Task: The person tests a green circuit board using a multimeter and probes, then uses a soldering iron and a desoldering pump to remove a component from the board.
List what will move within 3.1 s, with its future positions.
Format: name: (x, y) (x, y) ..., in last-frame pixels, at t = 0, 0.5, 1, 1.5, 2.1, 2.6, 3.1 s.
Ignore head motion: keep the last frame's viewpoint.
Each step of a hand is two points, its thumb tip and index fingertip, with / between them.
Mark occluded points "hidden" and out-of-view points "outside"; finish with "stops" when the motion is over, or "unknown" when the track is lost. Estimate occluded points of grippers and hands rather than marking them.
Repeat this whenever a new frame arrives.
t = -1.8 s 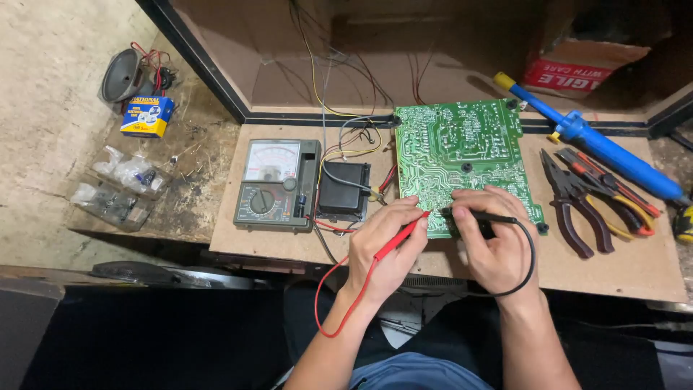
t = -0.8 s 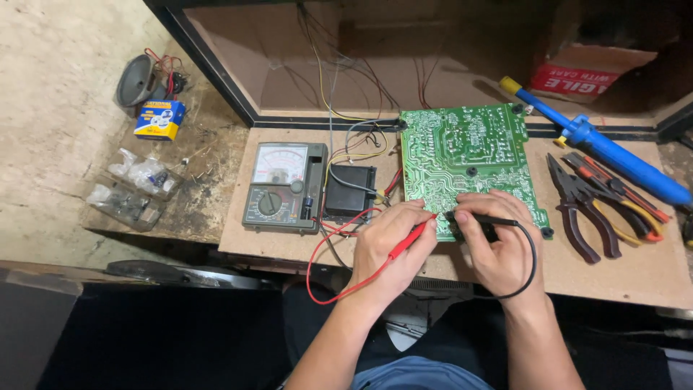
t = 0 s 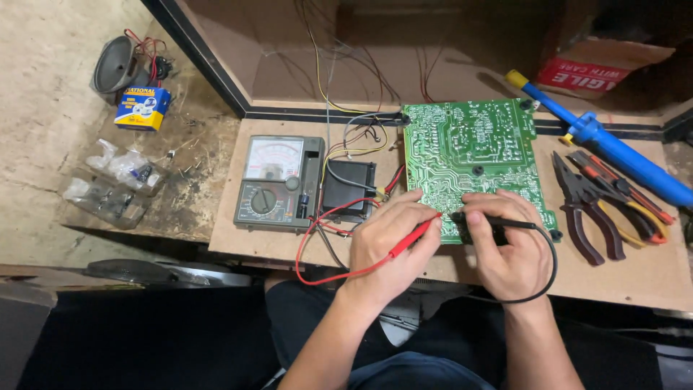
red multimeter probe: (413, 236) (408, 216) (413, 208) stops
black multimeter probe: (500, 221) (504, 226) (498, 226) (495, 227) (496, 225) (494, 228) (491, 232)
right hand: (469, 209)/(465, 210) (474, 214)/(469, 216) (468, 216)/(466, 213) (464, 216)/(464, 215) (465, 215)/(465, 215) (462, 220)/(462, 217) (456, 221)/(458, 219)

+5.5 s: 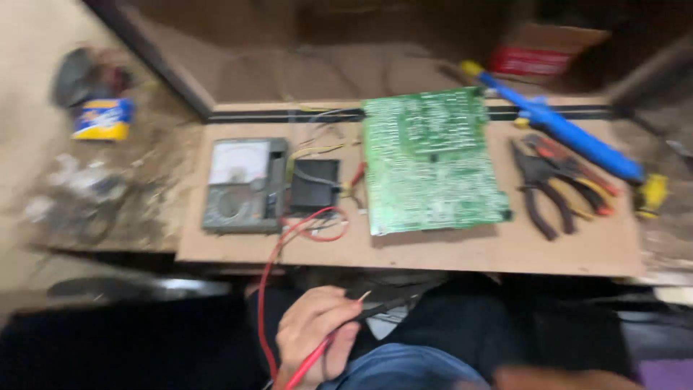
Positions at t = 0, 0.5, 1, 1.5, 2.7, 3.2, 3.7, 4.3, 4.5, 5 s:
red multimeter probe: (312, 358) (325, 311) (352, 213) (357, 214) stops
black multimeter probe: hidden (490, 264) (436, 201) (427, 199) stops
left hand: (358, 325)/(362, 310) (363, 270)/(357, 261) (373, 199)/(369, 185) (379, 198)/(380, 190) stops

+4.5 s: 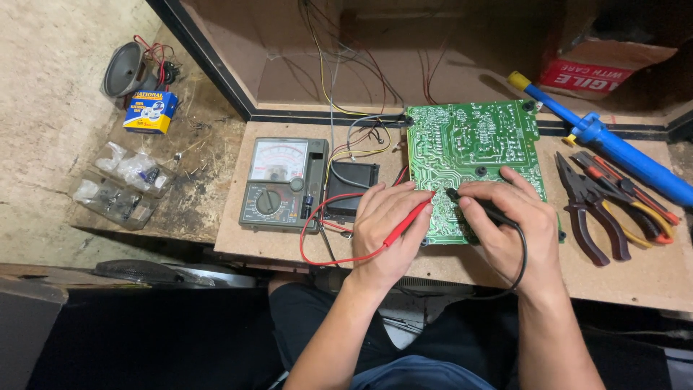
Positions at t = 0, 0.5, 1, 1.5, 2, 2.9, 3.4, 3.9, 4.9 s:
red multimeter probe: (407, 221) (407, 222) (405, 220) (406, 220) (401, 218) (400, 218) (400, 219) (395, 217) (359, 315)
black multimeter probe: (484, 210) (485, 210) (484, 211) (482, 212) (483, 210) (483, 221) (474, 229) (470, 224) (479, 324)
left hand: (431, 207)/(434, 197) (430, 207)/(433, 197) (430, 207)/(433, 197) (432, 205)/(433, 197) (425, 206)/(423, 197) (423, 206)/(420, 197) (423, 209)/(420, 200) (417, 206)/(414, 198) (391, 294)/(392, 280)
right hand: (462, 198)/(458, 193) (464, 198)/(459, 194) (462, 198)/(458, 196) (458, 201)/(457, 200) (459, 203)/(459, 200) (459, 207)/(457, 209) (448, 215)/(448, 215) (446, 209)/(444, 209) (473, 339)/(472, 328)

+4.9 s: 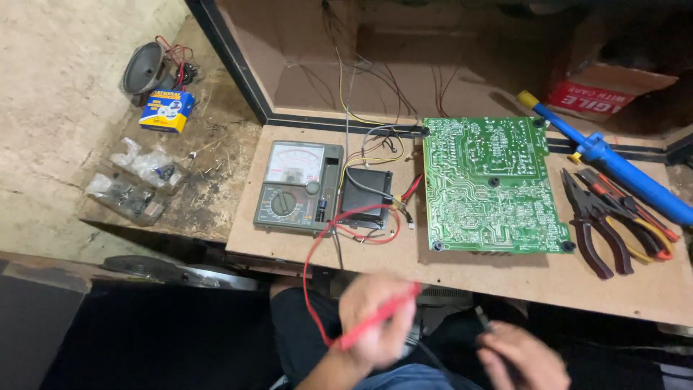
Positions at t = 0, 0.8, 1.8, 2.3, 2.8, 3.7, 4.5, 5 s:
red multimeter probe: (379, 315) (372, 331) hidden hidden hidden hidden hidden (414, 363)
green circuit board: (492, 183) (492, 183) (494, 180) (490, 174) (488, 169) stops
left hand: (412, 295)/(412, 282) (387, 338)/(375, 309) (385, 341)/(375, 342) (422, 325)/(416, 328) (421, 339)/(415, 341) (416, 330)/(403, 312) (384, 306)/(372, 293) (395, 347)/(407, 365)
right hand: (483, 344)/(483, 334) (460, 338)/(452, 321) (513, 242)/(513, 220) (503, 235)/(504, 211) (495, 232)/(498, 206) unknown

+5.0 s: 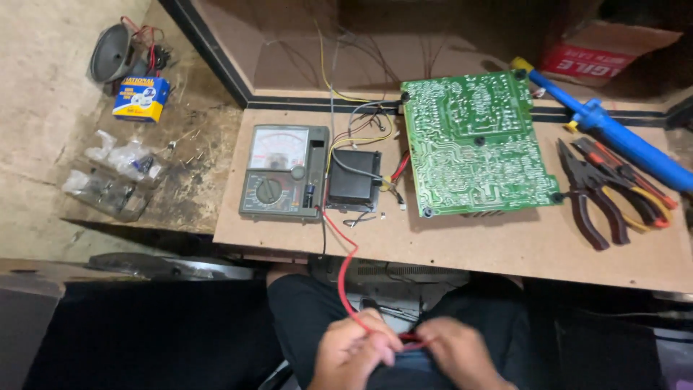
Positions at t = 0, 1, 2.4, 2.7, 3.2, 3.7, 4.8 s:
red multimeter probe: (409, 344) (531, 222) (509, 192) (488, 292) hidden hidden hidden
orange and black utility knife: (625, 172) (625, 172) (625, 172) (625, 172) (656, 134) (562, 175) (566, 186)
left hand: (386, 333)/(399, 349) (463, 222)/(446, 175) (461, 217)/(448, 172) (460, 223)/(464, 195) (455, 221)/(443, 184) (455, 218)/(436, 179) (456, 215)/(436, 174)
right hand: (427, 339)/(423, 339) (478, 210)/(472, 194) (463, 196)/(461, 199) (574, 223)/(559, 205) (627, 149)/(644, 133) (487, 204)/(467, 184) (479, 208)/(477, 189)

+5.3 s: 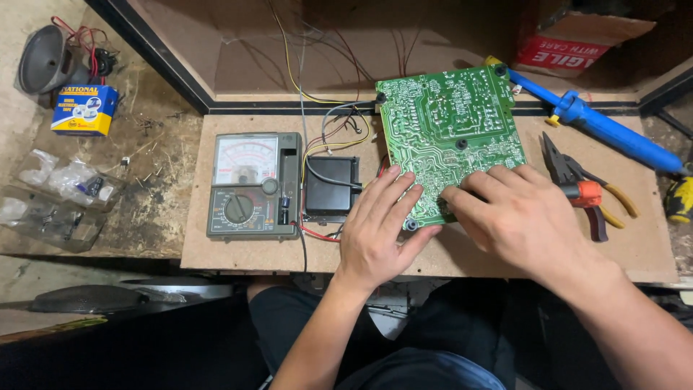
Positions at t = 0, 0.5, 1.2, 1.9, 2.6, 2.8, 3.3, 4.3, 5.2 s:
right hand: (455, 203)/(451, 195) (460, 207)/(451, 195) stops

